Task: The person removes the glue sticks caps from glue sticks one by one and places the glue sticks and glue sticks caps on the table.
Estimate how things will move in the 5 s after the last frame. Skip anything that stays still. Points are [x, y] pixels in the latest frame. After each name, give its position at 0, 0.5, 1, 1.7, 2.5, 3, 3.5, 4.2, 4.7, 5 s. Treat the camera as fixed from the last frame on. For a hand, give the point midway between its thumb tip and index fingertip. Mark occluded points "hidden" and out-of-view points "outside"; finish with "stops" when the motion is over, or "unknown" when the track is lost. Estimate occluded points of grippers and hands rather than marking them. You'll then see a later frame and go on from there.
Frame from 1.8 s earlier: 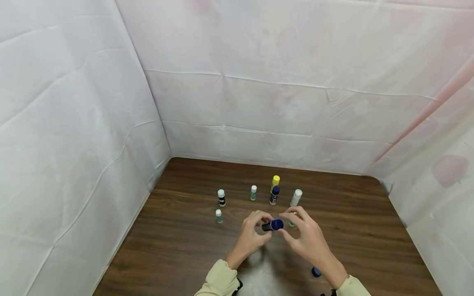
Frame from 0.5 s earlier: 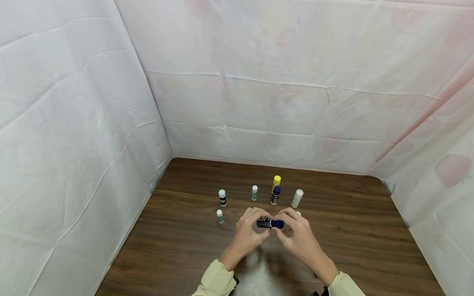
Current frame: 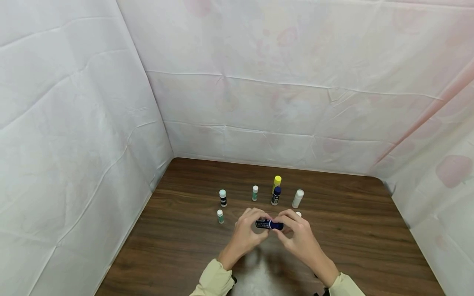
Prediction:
dark blue glue stick: [263, 224] [263, 222] [257, 223] [252, 223] [240, 225] [233, 227] [225, 228] [220, 230] stops
dark blue cap: [277, 226] [281, 221] [282, 223] [287, 223] [297, 223] [303, 227] [308, 231] [313, 236] [319, 238] [321, 241]
left hand: [269, 227] [266, 225] [259, 226] [252, 225] [239, 228] [232, 230] [224, 231] [218, 234] stops
right hand: [272, 229] [276, 226] [278, 227] [283, 227] [293, 227] [300, 230] [304, 235] [311, 240] [316, 243] [318, 245]

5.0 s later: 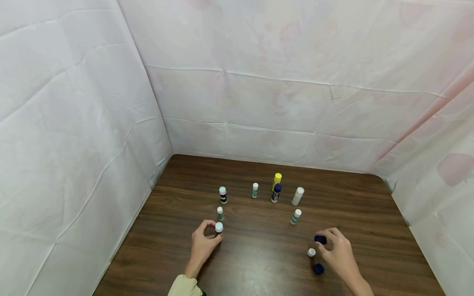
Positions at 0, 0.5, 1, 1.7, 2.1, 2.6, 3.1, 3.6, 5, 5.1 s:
dark blue cap: [321, 239] [323, 243] [325, 249] [324, 254] [322, 255] stops
left hand: [218, 233] [217, 233] [217, 231] [222, 223] [228, 220] [234, 217] [240, 216] [248, 216] [272, 217] [273, 217]
right hand: [318, 243] [321, 246] [322, 252] [321, 256] [319, 257] [320, 258] [321, 253] [320, 249] [315, 232] [315, 231]

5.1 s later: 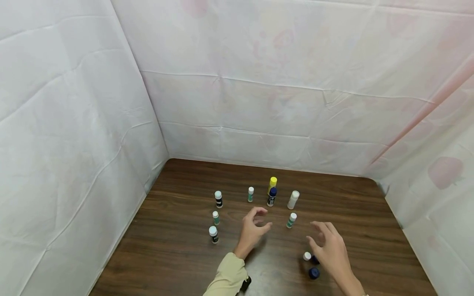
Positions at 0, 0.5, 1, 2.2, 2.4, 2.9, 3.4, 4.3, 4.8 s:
green glue stick: [291, 222] [291, 222] [291, 222] [291, 222] [291, 222] [289, 221] [284, 219] [280, 220] [277, 220]
left hand: [268, 220] [276, 221] [282, 222] [291, 223] [291, 223] [289, 221] [285, 221] stops
right hand: [310, 234] [308, 230] [305, 227] [299, 223] [299, 223] [297, 221] [294, 220] [287, 220] [285, 220]

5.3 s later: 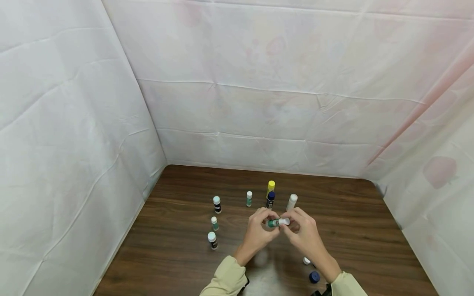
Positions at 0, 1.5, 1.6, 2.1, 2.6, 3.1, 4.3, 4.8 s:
green glue stick: [273, 224] [270, 224] [270, 224] [266, 220] [261, 217] [256, 211] [246, 205] [243, 205]
white cap: [284, 221] [284, 224] [284, 224] [286, 223] [289, 226] [292, 228] [294, 236] [294, 242]
left hand: [279, 225] [272, 227] [271, 226] [267, 223] [261, 219] [256, 214] [245, 207] [242, 206]
right hand: [281, 226] [279, 228] [280, 228] [283, 227] [286, 230] [288, 233] [291, 240] [291, 245]

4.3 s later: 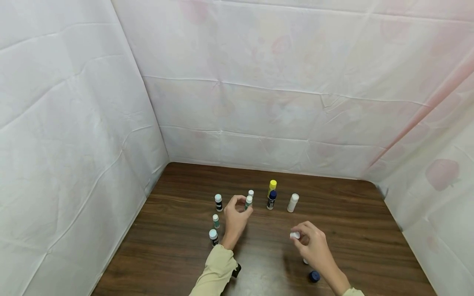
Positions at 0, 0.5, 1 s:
white cap: [295, 235] [295, 241] [294, 247]
right hand: [292, 239] [292, 244] [290, 252]

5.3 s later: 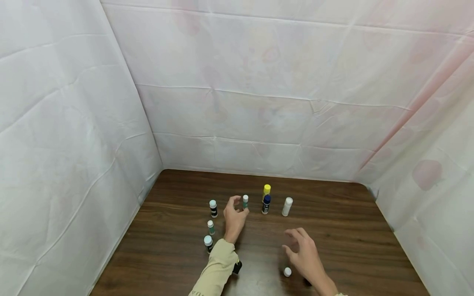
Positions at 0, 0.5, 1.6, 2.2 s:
right hand: [284, 243] [282, 238] [275, 225] [272, 223]

